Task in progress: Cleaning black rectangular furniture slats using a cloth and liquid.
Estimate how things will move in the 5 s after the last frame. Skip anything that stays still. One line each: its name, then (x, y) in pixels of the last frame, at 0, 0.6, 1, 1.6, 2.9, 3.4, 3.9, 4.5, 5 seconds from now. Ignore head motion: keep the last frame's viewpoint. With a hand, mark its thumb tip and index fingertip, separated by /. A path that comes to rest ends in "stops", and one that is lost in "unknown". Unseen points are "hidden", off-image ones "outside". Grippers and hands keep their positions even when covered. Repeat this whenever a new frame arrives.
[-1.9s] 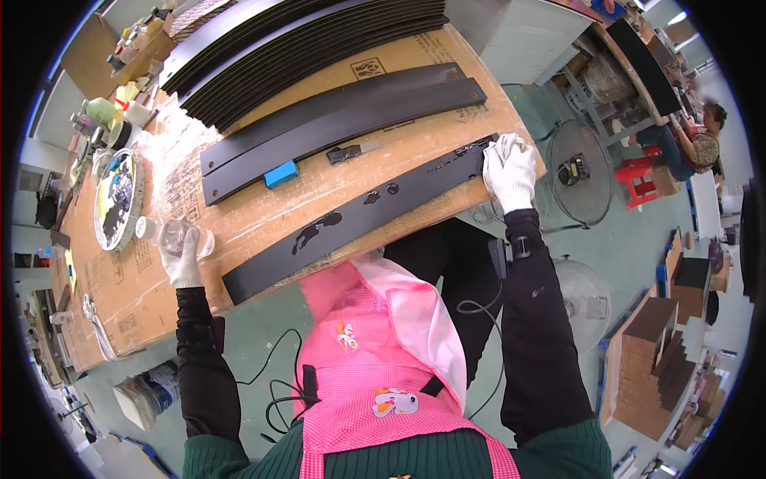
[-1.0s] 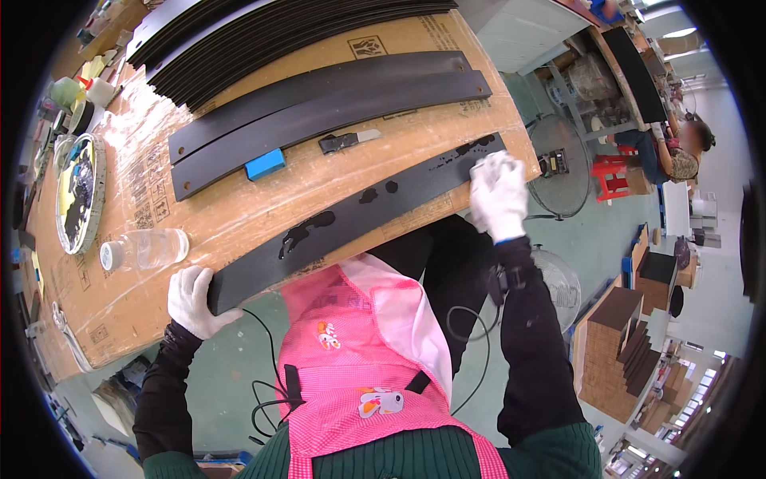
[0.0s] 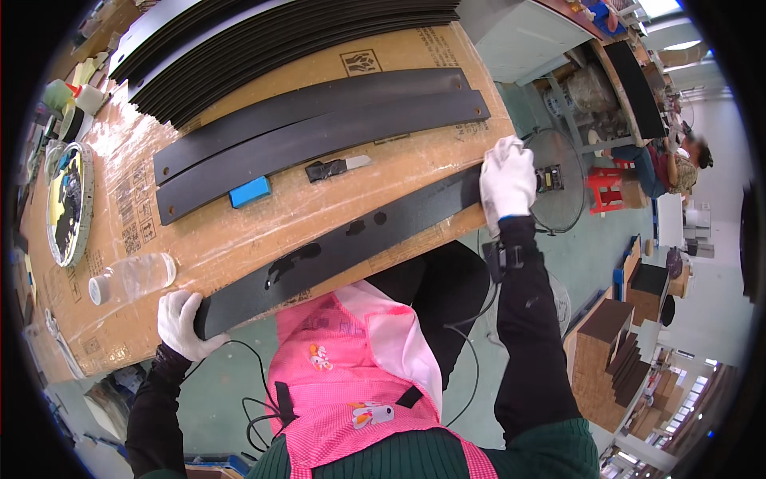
long black slat: (354, 243) (353, 243) (348, 244) (350, 243) (325, 258) (342, 245) (341, 247) (332, 251) (360, 237)
white cloth: (504, 148) (509, 148) (490, 150) (501, 154) (349, 212) (430, 174) (389, 191) (358, 194) (281, 237)
left hand: (214, 334)/(196, 297) (219, 336)/(198, 298) (216, 335)/(197, 298) (217, 335)/(198, 298) (235, 330)/(210, 292) (234, 330)/(209, 291) (236, 329)/(211, 289) (233, 329)/(210, 291) (237, 324)/(212, 289)
right hand: (473, 157)/(482, 148) (483, 153)/(490, 150) (479, 157)/(485, 151) (489, 155)/(497, 154) (353, 215)/(364, 200) (414, 197)/(420, 180) (383, 208)/(391, 195) (350, 214)/(354, 192) (292, 249)/(292, 227)

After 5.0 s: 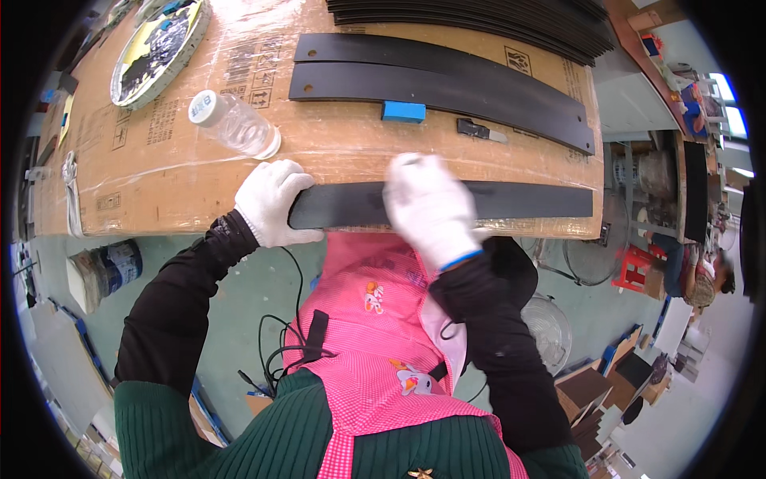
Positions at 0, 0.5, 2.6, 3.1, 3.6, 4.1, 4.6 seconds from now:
long black slat: (479, 200) (467, 199) (501, 199) (467, 198) stops
white cloth: (407, 166) (383, 178) (468, 185) (434, 153) (589, 177) (406, 206) (605, 185)
small blue block: (403, 111) (403, 111) (403, 111) (371, 112) (313, 120) stops
left hand: (313, 231)/(312, 182) (313, 231)/(311, 183) (313, 231)/(307, 184) (312, 231)/(308, 182) (316, 228)/(311, 180) (326, 222)/(324, 180) (305, 229)/(299, 187)
right hand: (413, 182)/(422, 163) (396, 194)/(403, 172) (395, 146)/(403, 122) (346, 156)/(345, 141) (578, 169)/(584, 169) (317, 183)/(322, 161) (590, 172)/(603, 175)

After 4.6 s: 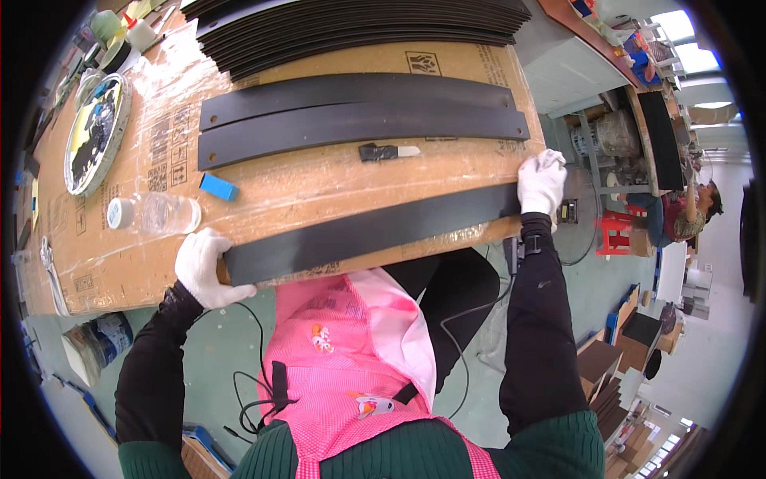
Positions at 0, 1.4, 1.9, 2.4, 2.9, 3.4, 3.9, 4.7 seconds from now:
long black slat: (388, 225) (385, 226) (393, 225) (420, 208) (384, 220) (389, 212) (453, 274) (448, 247)
white cloth: (548, 163) (553, 171) (348, 235) (424, 240) (558, 180) (496, 299) (489, 304) (551, 154)
left hand: (245, 287)/(226, 251) (242, 289)/(222, 253) (255, 284)/(239, 242) (241, 282)/(219, 253) (238, 284)/(218, 252) (260, 285)/(242, 242) (348, 312)/(394, 349) (303, 322)/(340, 363)
right hand: (528, 154)/(544, 153) (536, 168)/(550, 169) (267, 222)/(264, 203) (347, 229)/(350, 212) (544, 172)/(550, 179) (495, 294)/(502, 287) (477, 321)/(495, 292) (542, 154)/(546, 159)

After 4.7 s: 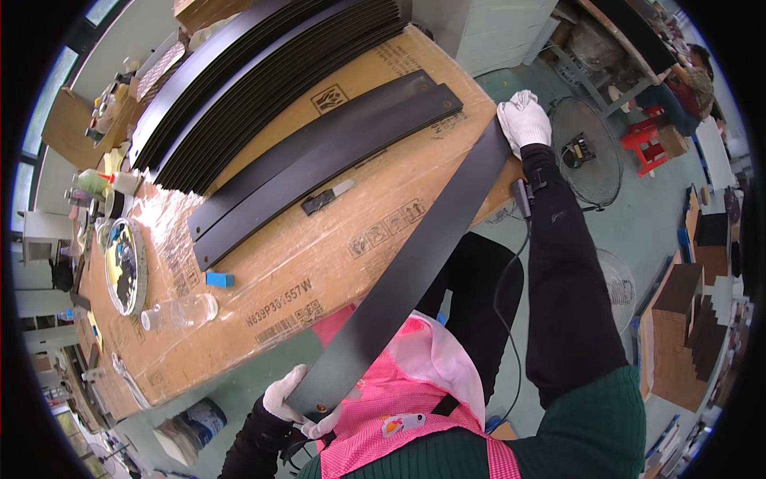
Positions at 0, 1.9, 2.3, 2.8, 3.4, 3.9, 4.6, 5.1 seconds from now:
long black slat: (425, 254) (437, 251) (412, 262) (393, 299) (395, 295) (412, 267) (427, 257) (253, 153)
white cloth: (519, 103) (344, 364) (510, 124) (484, 164) (460, 140) (522, 168) (443, 358) (470, 208)
left hand: (298, 362)/(353, 391) (294, 356)/(335, 359) (288, 384)/(329, 413) (289, 364)/(335, 372) (274, 384)/(333, 417) (281, 418)/(314, 420) (300, 295)/(331, 238) (184, 113)/(197, 113)
right hand: (510, 108)/(519, 110) (356, 366)/(349, 363) (498, 128)/(509, 116) (479, 135)/(484, 131) (443, 150)/(451, 142) (512, 159)/(532, 154) (391, 341)/(378, 311) (479, 169)/(463, 177)

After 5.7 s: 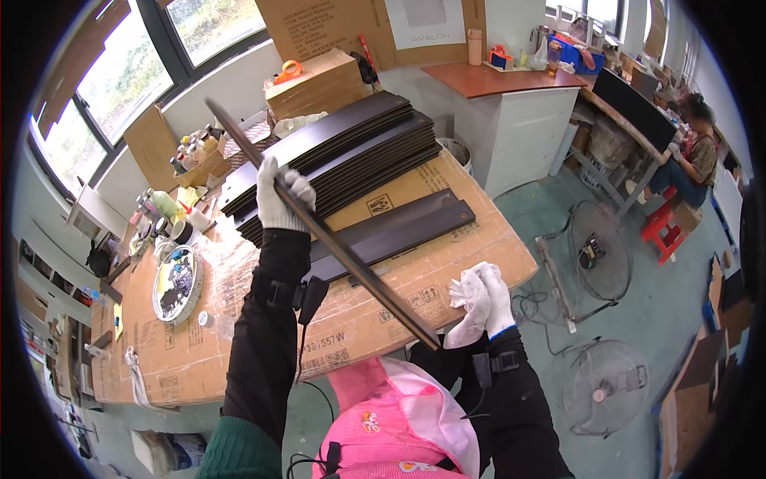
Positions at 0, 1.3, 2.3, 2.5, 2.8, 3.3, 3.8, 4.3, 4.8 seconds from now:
long black slat: (323, 234) (329, 154) (309, 175) (309, 175) (309, 175) (309, 175) (309, 175) (309, 175) hidden
long black slat: (381, 245) (381, 245) (391, 300) (378, 314) (387, 312) (394, 304) (404, 301) (392, 305) (357, 317)
white cloth: (469, 305) (468, 286) (491, 338) (479, 330) (355, 327) (483, 243) (590, 253) (380, 312) (409, 307)
left hand: (267, 153)/(275, 177) (337, 167)/(343, 152) (410, 316)/(393, 289) (396, 334)/(373, 296) (319, 361)/(304, 331) (310, 370)/(297, 340) (316, 367)/(304, 336) stops
right hand: (483, 266)/(475, 272) (475, 271)/(479, 271) (517, 301)/(507, 301) (510, 288)/(498, 289) (311, 332)/(319, 311) (466, 248)/(481, 237) (586, 251)/(594, 246) (417, 292)/(423, 278) (415, 302)/(417, 288)

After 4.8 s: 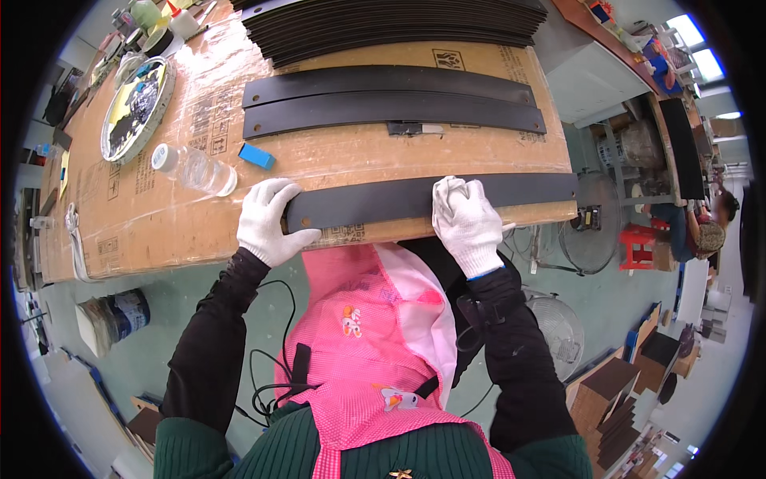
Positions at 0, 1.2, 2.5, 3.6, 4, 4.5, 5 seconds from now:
white cloth: (449, 193) (488, 177) (392, 202) (357, 172) (449, 164) (554, 167) (522, 168)
left hand: (306, 231)/(297, 189) (316, 228)/(304, 186) (304, 231)/(293, 188) (294, 234)/(285, 192) (287, 233)/(281, 182) (273, 238)/(278, 192) (275, 236)/(280, 192)
right hand: (458, 190)/(467, 174) (485, 198)/(502, 184) (377, 200)/(384, 192) (357, 187)/(362, 173) (454, 178)/(465, 170) (542, 171)/(555, 163) (543, 169)/(560, 162)

